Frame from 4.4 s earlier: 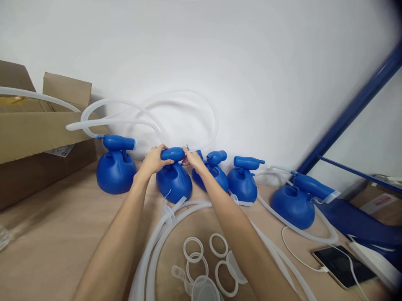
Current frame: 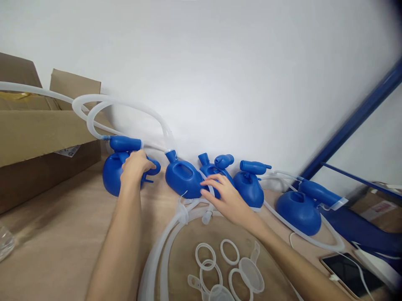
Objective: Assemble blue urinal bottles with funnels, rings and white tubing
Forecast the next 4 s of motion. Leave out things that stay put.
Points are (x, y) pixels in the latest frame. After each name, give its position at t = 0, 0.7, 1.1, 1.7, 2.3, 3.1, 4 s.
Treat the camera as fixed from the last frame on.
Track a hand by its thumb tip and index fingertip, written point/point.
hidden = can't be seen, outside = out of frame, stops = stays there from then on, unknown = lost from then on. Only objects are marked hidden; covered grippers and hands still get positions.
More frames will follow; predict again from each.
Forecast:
blue urinal bottle: (185, 178) (182, 181) (183, 181) (184, 184) (184, 185) (184, 185) (186, 188)
blue funnel: (151, 168) (154, 179) (166, 185) stops
white corrugated tube: (78, 104) (78, 104) (78, 104) (79, 105) (70, 96) (60, 70) (92, 101)
left hand: (155, 167)/(148, 160) (159, 165)/(153, 164) (164, 162)/(161, 153) (169, 154)/(159, 141) (167, 151)/(151, 138) (154, 141)/(154, 138) (169, 156)/(163, 162)
right hand: (202, 189)/(197, 183) (171, 158)/(175, 158) (169, 169)/(172, 157) (168, 173)/(167, 159) (168, 173)/(167, 159) (167, 173)/(166, 156) (169, 179)/(163, 161)

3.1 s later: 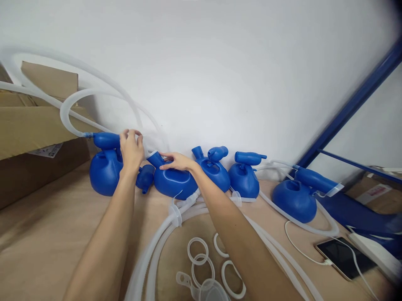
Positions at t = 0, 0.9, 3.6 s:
white corrugated tube: (11, 55) (55, 91) (119, 40)
left hand: (141, 137)/(141, 133) (159, 151)/(153, 158) (125, 107)/(125, 109)
right hand: (158, 169)/(157, 152) (160, 175)/(153, 157) (165, 43)/(168, 38)

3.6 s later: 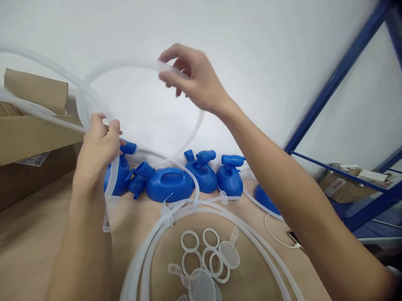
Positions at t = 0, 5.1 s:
blue funnel: (128, 147) (110, 148)
left hand: (120, 119)/(119, 119) (126, 156)/(105, 156)
right hand: (156, 74)/(159, 69) outside

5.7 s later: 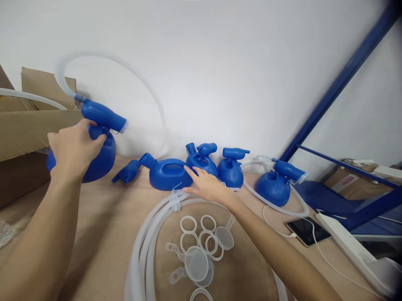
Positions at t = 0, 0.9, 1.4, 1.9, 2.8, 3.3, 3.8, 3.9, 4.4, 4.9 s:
blue funnel: (128, 172) (128, 172) (128, 172) (128, 173) (162, 138) (158, 147) (169, 152) (171, 151) (179, 150) (184, 152)
blue urinal bottle: (91, 157) (87, 163) (93, 172) (95, 174) (101, 173) (105, 172) (105, 172) (105, 172) (105, 172) (100, 175)
blue funnel: (103, 116) (98, 124) (105, 140) (104, 140) (108, 141) stops
white corrugated tube: (116, 59) (74, 26) (93, 39) (103, 47) (100, 54) (97, 58) (97, 58) (97, 58) (97, 58) (108, 78)
translucent cap with strap: (124, 127) (120, 129) (123, 146) (123, 146) (127, 144) (130, 143) (130, 143) (130, 143) (130, 143) (127, 146)
white plastic ring: (123, 126) (117, 128) (121, 145) (121, 145) (126, 144) (128, 143) (128, 143) (128, 143) (128, 143) (125, 146)
left hand: (107, 128)/(95, 127) (104, 135)/(96, 133) (109, 150)/(101, 147) (107, 156)/(99, 149) unknown
right hand: (183, 189)/(185, 166) (112, 180)/(108, 154) (128, 186)/(128, 180) (132, 180)/(130, 181) (172, 142)/(173, 139) (165, 151)/(167, 150) (177, 155)/(181, 150) (179, 156)/(182, 152) (186, 156)/(189, 154) (192, 149)/(194, 146)

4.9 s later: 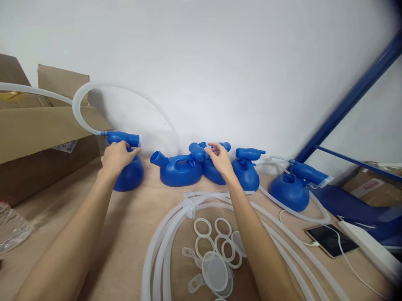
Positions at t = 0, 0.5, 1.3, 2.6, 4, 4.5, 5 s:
blue funnel: (198, 151) (199, 152) (212, 151) stops
blue urinal bottle: (114, 174) (109, 176) (154, 185) (172, 190) (164, 190) (148, 194) (132, 191)
blue funnel: (120, 141) (118, 142) (162, 127) (170, 131) (171, 137) (160, 142) (147, 136)
white corrugated tube: (124, 72) (130, 88) (177, 43) (178, 38) (185, 20) (175, 16) outside
translucent cap with strap: (138, 144) (135, 146) (182, 138) (192, 135) (199, 144) (192, 150) (202, 161)
white plastic ring: (136, 144) (133, 146) (184, 136) (198, 135) (202, 144) (192, 150) (182, 142)
right hand: (205, 148)/(206, 145) (198, 149)/(197, 147) (158, 146)/(175, 130) (179, 145)/(185, 126) (192, 136)/(193, 133) (184, 145)/(191, 141) (193, 160)/(186, 137)

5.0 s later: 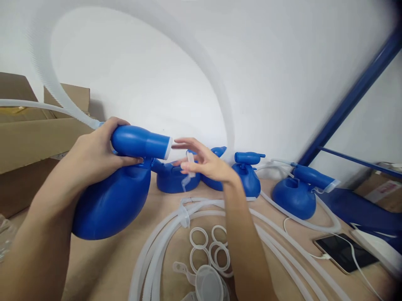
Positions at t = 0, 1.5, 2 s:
blue urinal bottle: (113, 201) (123, 204) (131, 208)
blue funnel: (141, 143) (153, 149) (168, 151)
white corrugated tube: (132, 7) (149, 11) (168, 15)
translucent cap with strap: (189, 167) (222, 258) (222, 258)
white plastic ring: (168, 149) (201, 273) (201, 273)
left hand: (141, 154)/(127, 127) (153, 162)/(141, 133) (160, 164)/(141, 128)
right hand: (180, 167)/(175, 144) (203, 188)/(196, 169) (168, 159)/(172, 140)

